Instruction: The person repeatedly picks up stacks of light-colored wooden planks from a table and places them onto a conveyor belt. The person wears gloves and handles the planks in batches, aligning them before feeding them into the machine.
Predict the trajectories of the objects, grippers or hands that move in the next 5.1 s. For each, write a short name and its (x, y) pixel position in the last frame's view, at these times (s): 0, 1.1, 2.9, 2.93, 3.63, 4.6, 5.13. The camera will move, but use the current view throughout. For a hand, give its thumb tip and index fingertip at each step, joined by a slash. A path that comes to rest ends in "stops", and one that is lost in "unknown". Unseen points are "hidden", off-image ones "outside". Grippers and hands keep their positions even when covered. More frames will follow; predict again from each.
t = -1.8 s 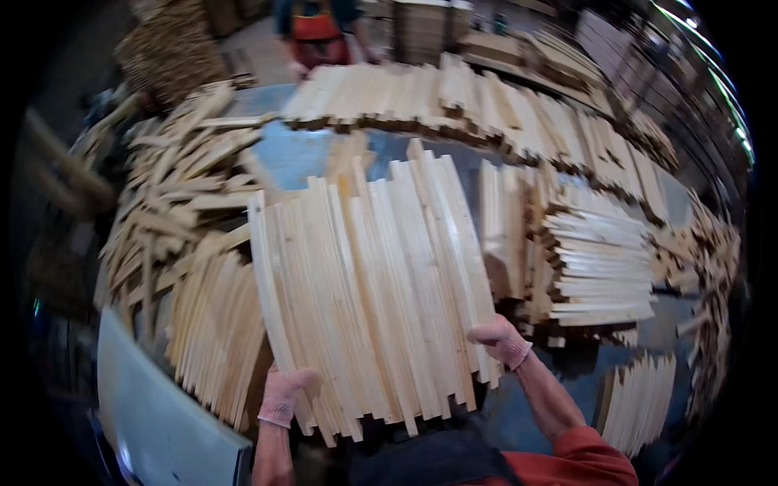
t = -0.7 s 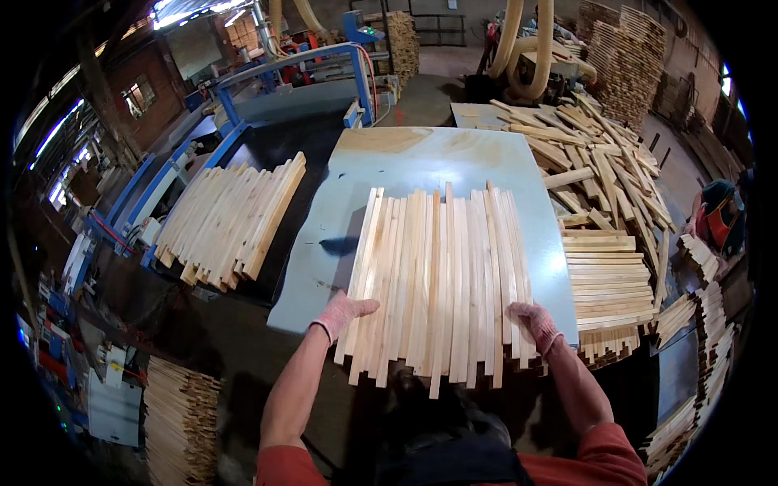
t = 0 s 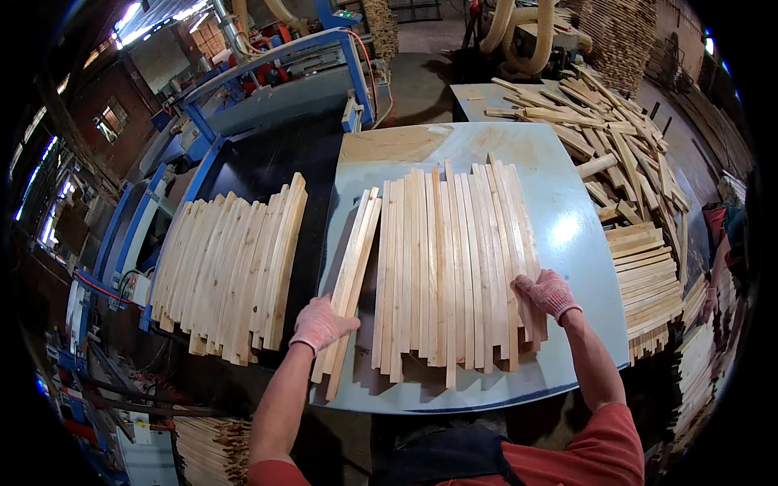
bundle of pale wooden planks: (452, 265) (513, 257) (513, 257) (513, 257) (513, 257) (513, 257) hidden
left hand: (354, 323)/(330, 292) (208, 300)/(185, 281) (303, 382)/(307, 384) (302, 379)/(305, 380) (363, 308)/(356, 311) (498, 349)/(495, 345) (570, 296)/(570, 288)
right hand: (516, 278)/(538, 292) (457, 298)/(462, 268) (380, 393)/(379, 381) (380, 398)/(378, 387) (411, 400)/(403, 404) (442, 430)/(440, 428) (484, 418)/(481, 418)

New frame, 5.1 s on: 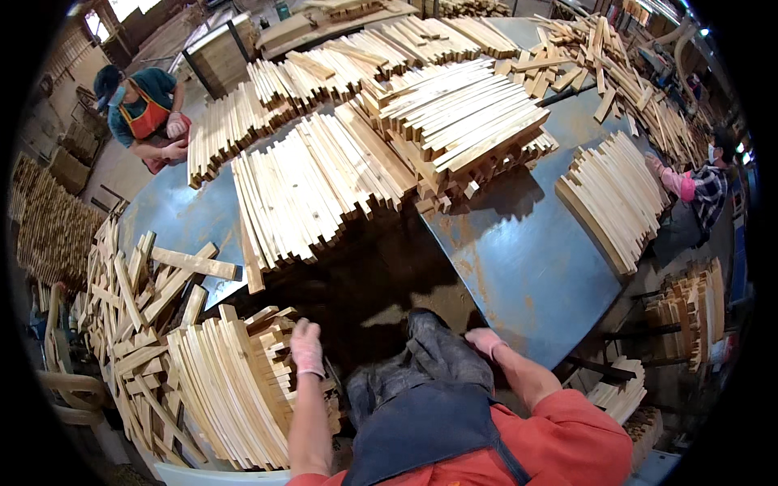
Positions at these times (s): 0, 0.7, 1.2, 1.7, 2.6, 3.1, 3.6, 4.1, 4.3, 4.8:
wide bundle of knotty wooden planks: (298, 188) (316, 187) (305, 186) (303, 186) (290, 197) (292, 186) (275, 195) (303, 283) (312, 345) outside
left hand: (316, 325)/(308, 318) (276, 282)/(268, 282) (274, 245)/(269, 245) (264, 246)/(260, 246) (230, 304)/(229, 300) (254, 286)/(262, 280) (250, 315)/(254, 305) (314, 372)/(294, 357) (348, 415)/(317, 397) outside
right hand: (467, 343)/(468, 341) (436, 254)/(431, 265) (381, 233)/(382, 241) (378, 250)/(374, 255) (380, 236)/(393, 216) (399, 236)/(404, 235) (403, 237)/(400, 234) (419, 183)/(416, 187) (392, 188)/(379, 193) (334, 372)/(309, 374)

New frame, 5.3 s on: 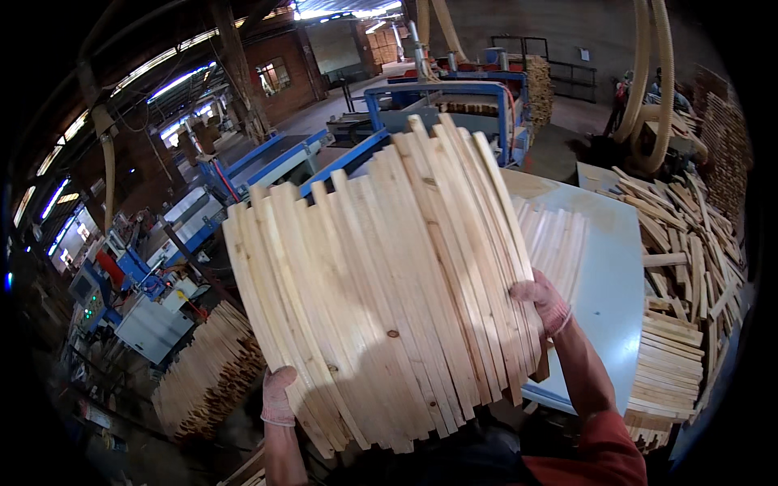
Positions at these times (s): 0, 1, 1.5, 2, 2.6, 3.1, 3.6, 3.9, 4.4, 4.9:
bundle of pale wooden planks: (553, 249) (553, 249) (553, 249) (553, 249) (517, 272) (483, 250) (409, 234) (405, 230) stops
wide bundle of knotty wooden planks: (389, 292) (377, 251) (365, 236) (358, 204) (329, 194) stops
small bunch of wooden strips: hidden hidden hidden hidden hidden hidden hidden (452, 248) (488, 267) (528, 270)
left hand: (293, 372)/(294, 346) (317, 276)/(333, 279) (330, 237)/(317, 234) (320, 211)/(331, 210) (392, 295)/(404, 281) (435, 334)/(436, 293) (341, 268)/(337, 241) (347, 264)/(344, 238) (346, 250)/(343, 227) (300, 239)/(285, 220)
right hand: (516, 292)/(499, 273) (479, 289)/(479, 284) (434, 274)/(438, 275) (398, 246)/(405, 246) (580, 314)/(593, 292) (557, 308)/(566, 329) (422, 262)/(449, 268) (432, 259)/(452, 266) (481, 273)/(487, 271) (479, 274)/(483, 281)

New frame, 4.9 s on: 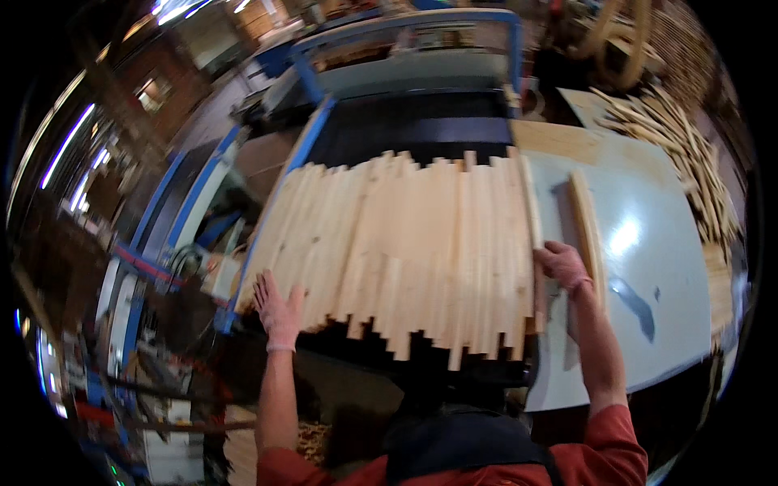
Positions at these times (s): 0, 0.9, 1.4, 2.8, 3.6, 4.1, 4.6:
bundle of uneven pale wooden planks: hidden hidden hidden hidden hidden (635, 457) (631, 474)
small bunch of wooden strips: (586, 237) (576, 242) (569, 217) hidden hidden hidden hidden
left hand: (298, 289)/(264, 271) (259, 258)/(263, 240) (423, 311)/(439, 307) (637, 378)/(630, 377) (637, 395)/(624, 395) (636, 353)/(635, 343) (622, 403)/(622, 392)
right hand: (538, 254)/(537, 257) (581, 263)/(584, 259) (540, 242)/(551, 229) (523, 440)/(517, 440) outside outside outside

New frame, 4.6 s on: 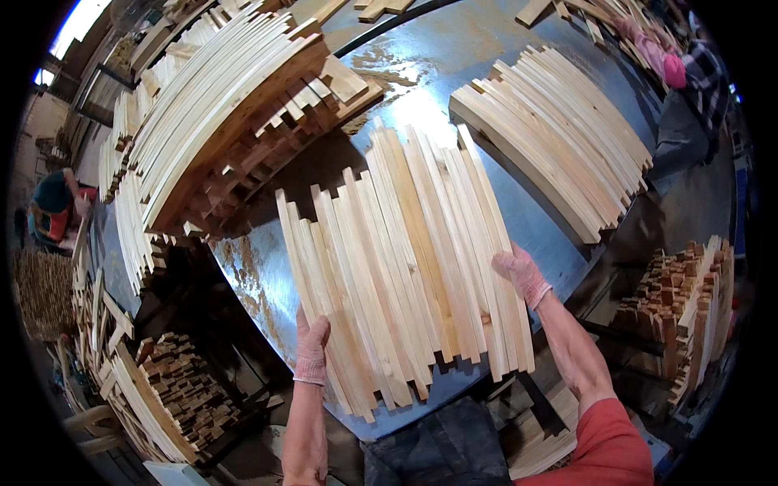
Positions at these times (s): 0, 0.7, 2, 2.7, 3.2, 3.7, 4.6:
bundle of uneven pale wooden planks: (407, 270) (400, 386) outside outside outside outside outside
left hand: (324, 318)/(314, 302) (373, 374)/(367, 350) (301, 471)/(310, 458) outside outside outside outside
right hand: (497, 256)/(492, 241) (531, 264)/(527, 268) (238, 353)/(237, 350) (230, 410)/(232, 406) (245, 441)/(243, 416) (250, 464)/(231, 444) (226, 448)/(214, 428)

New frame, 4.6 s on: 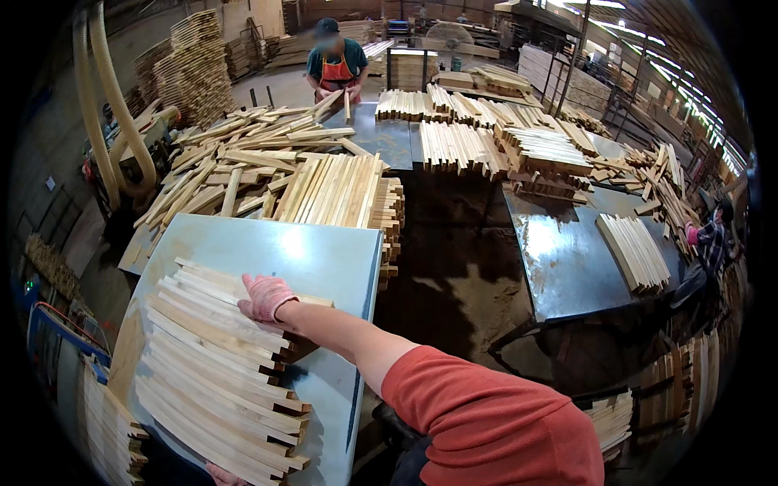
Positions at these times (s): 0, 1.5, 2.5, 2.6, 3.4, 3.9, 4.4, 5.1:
bundle of uneven pale wooden planks: (219, 364) (220, 367) (274, 354) (275, 349) (288, 337) (298, 336) (283, 449) outside
small bunch of wooden strips: (194, 437) (196, 433) (244, 469) (246, 465) (256, 445) (270, 441) outside hidden
left hand: (220, 466)/(211, 463) (226, 477)/(215, 470) (273, 445)/(269, 440) (276, 441)/(272, 437) (287, 428)/(280, 423) (297, 413)/(271, 423) outside outside
right hand: (243, 303)/(252, 281) (240, 312)/(248, 290) (303, 266)/(308, 240) (306, 263)/(309, 234) (323, 244)/(322, 213) (309, 227)/(329, 222) (305, 353)/(325, 341) outside/(272, 474)

